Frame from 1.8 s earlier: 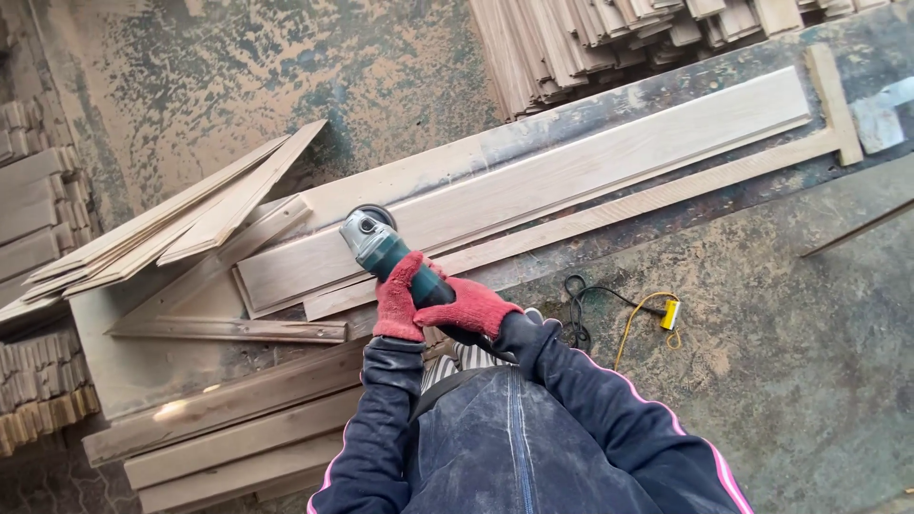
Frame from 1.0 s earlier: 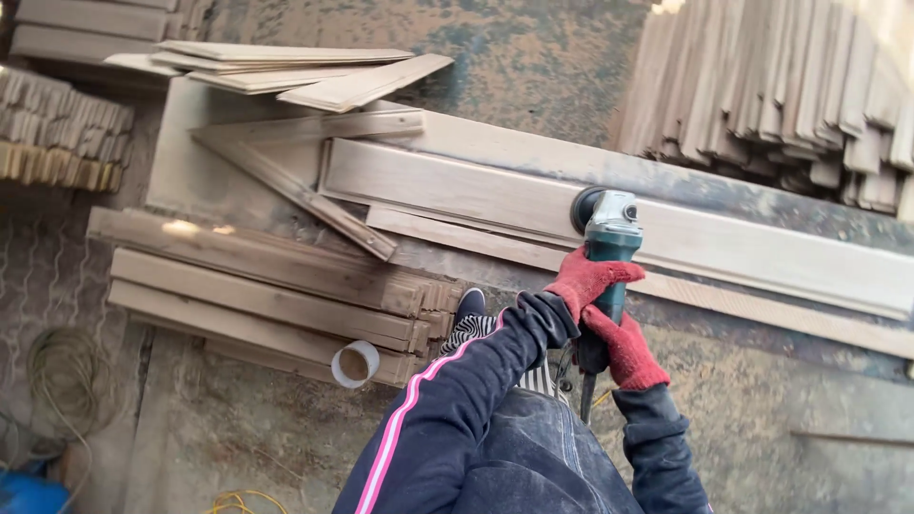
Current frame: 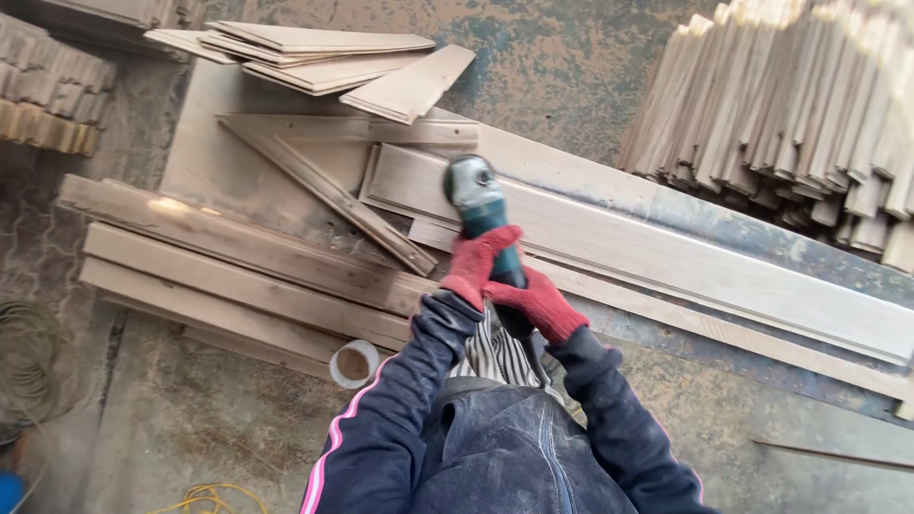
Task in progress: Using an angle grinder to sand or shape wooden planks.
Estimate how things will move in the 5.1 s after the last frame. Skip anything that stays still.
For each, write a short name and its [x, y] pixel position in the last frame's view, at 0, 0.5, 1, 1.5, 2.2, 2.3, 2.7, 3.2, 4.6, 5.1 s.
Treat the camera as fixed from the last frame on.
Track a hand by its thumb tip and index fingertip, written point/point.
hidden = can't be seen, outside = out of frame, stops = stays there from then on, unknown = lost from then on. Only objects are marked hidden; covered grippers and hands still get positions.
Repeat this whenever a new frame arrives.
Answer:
teal and silver angle grinder: [488, 226] [681, 300] [464, 233] [500, 243] [679, 320] [642, 308] [533, 263] [739, 336] [603, 269] [415, 198]
left hand: [517, 231]/[496, 223] [706, 327]/[677, 307] [500, 239]/[478, 228] [524, 245]/[509, 242] [711, 351]/[682, 321] [679, 335]/[650, 306] [579, 272]/[542, 264] [764, 370]/[732, 338] [631, 289]/[611, 271] [449, 200]/[432, 201]
right hand: [475, 294]/[493, 290] [654, 357]/[639, 357] [457, 303]/[477, 299] [495, 317]/[510, 307] [646, 378]/[648, 379] [616, 370]/[623, 368] [538, 343]/[549, 332] [689, 386]/[688, 388] [590, 333]/[587, 334] [410, 266]/[439, 263]

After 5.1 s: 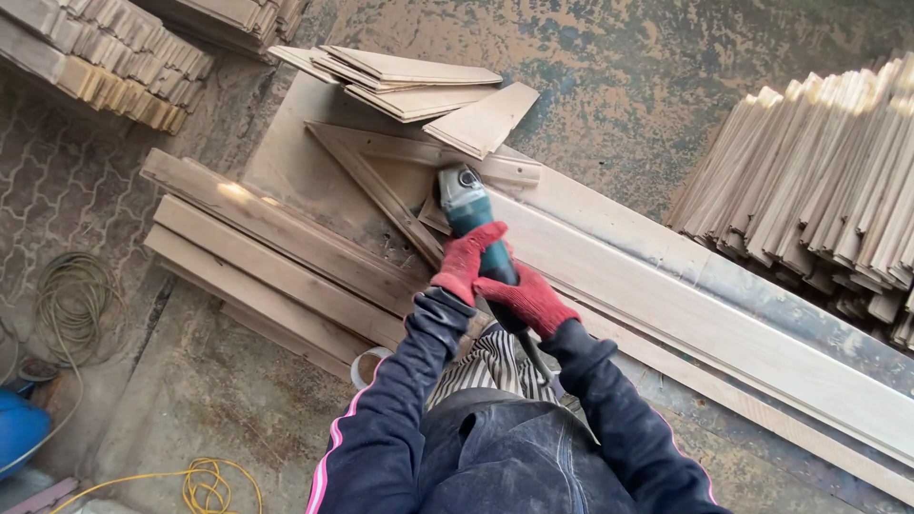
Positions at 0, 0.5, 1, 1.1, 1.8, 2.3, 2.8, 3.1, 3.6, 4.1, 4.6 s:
teal and silver angle grinder: [474, 223] [581, 277] [738, 387] [707, 369] [474, 245] [553, 310] [495, 272] [651, 375] [643, 364] [496, 263] [734, 393]
left hand: [505, 229]/[485, 227] [614, 297]/[592, 282] [764, 421]/[737, 387] [736, 401]/[717, 377] [509, 249]/[491, 238] [584, 323]/[566, 307] [532, 282]/[514, 267] [666, 407]/[649, 374] [665, 393]/[649, 367] [510, 259]/[509, 269] [728, 385]/[729, 401]
right hand: [463, 288]/[488, 289] [572, 349]/[577, 350] [691, 436]/[676, 435] [671, 425]/[659, 425] [470, 315]/[492, 315] [531, 379]/[544, 384] [489, 348]/[508, 346] [632, 433]/[623, 439] [617, 423]/[611, 420] [510, 343]/[519, 324] [700, 438]/[696, 435]

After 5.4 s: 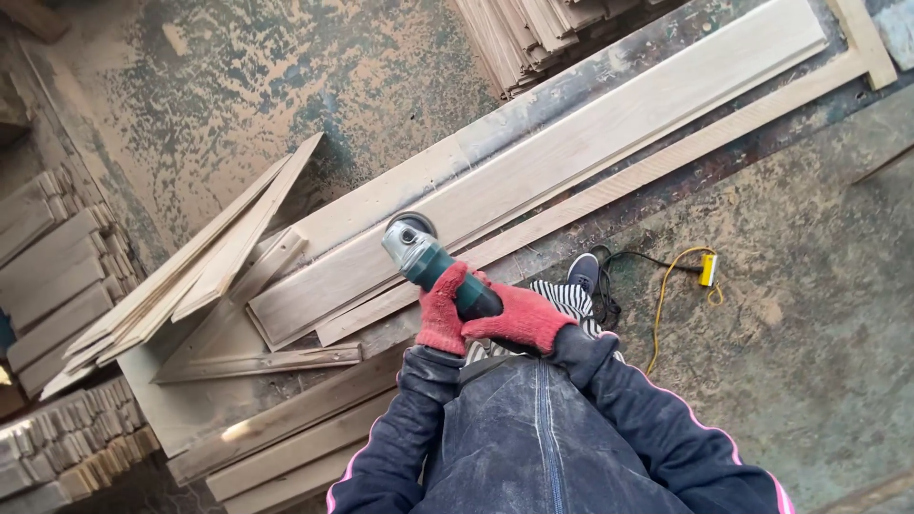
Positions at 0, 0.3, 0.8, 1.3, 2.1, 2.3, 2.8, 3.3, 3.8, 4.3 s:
teal and silver angle grinder: [431, 267] [561, 226] [466, 268] [498, 253] [441, 242] [396, 254] [549, 192] [385, 250] [459, 215] [591, 181]
left hand: [468, 258]/[458, 261] [584, 232]/[574, 225] [513, 266]/[492, 264] [525, 256]/[515, 249] [473, 235]/[462, 236] [434, 244]/[422, 247] [579, 202]/[554, 193] [418, 243]/[407, 244] [490, 215]/[471, 214] [630, 190]/[601, 184]
right hand: [463, 335]/[483, 313] [541, 299]/[561, 293] [482, 340]/[505, 323] [491, 324]/[510, 314] [449, 311]/[468, 294] [424, 321]/[448, 297] [531, 259]/[551, 261] [412, 318]/[432, 299] [470, 289]/[480, 269] [573, 251]/[578, 241]

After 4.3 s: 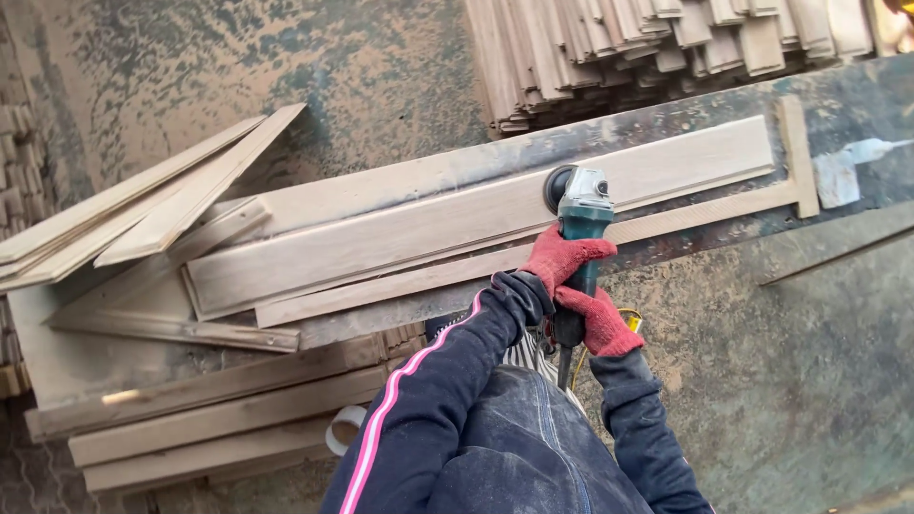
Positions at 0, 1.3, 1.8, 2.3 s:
teal and silver angle grinder: [581, 233] [403, 288] [516, 261] [412, 286]
left hand: [615, 251]/[589, 237] [438, 288]/[422, 280] [540, 282]/[525, 260] [439, 296]/[432, 286]
right hand: [550, 296]/[556, 286] [410, 365]/[423, 344] [489, 338]/[494, 324] [433, 361]/[433, 341]

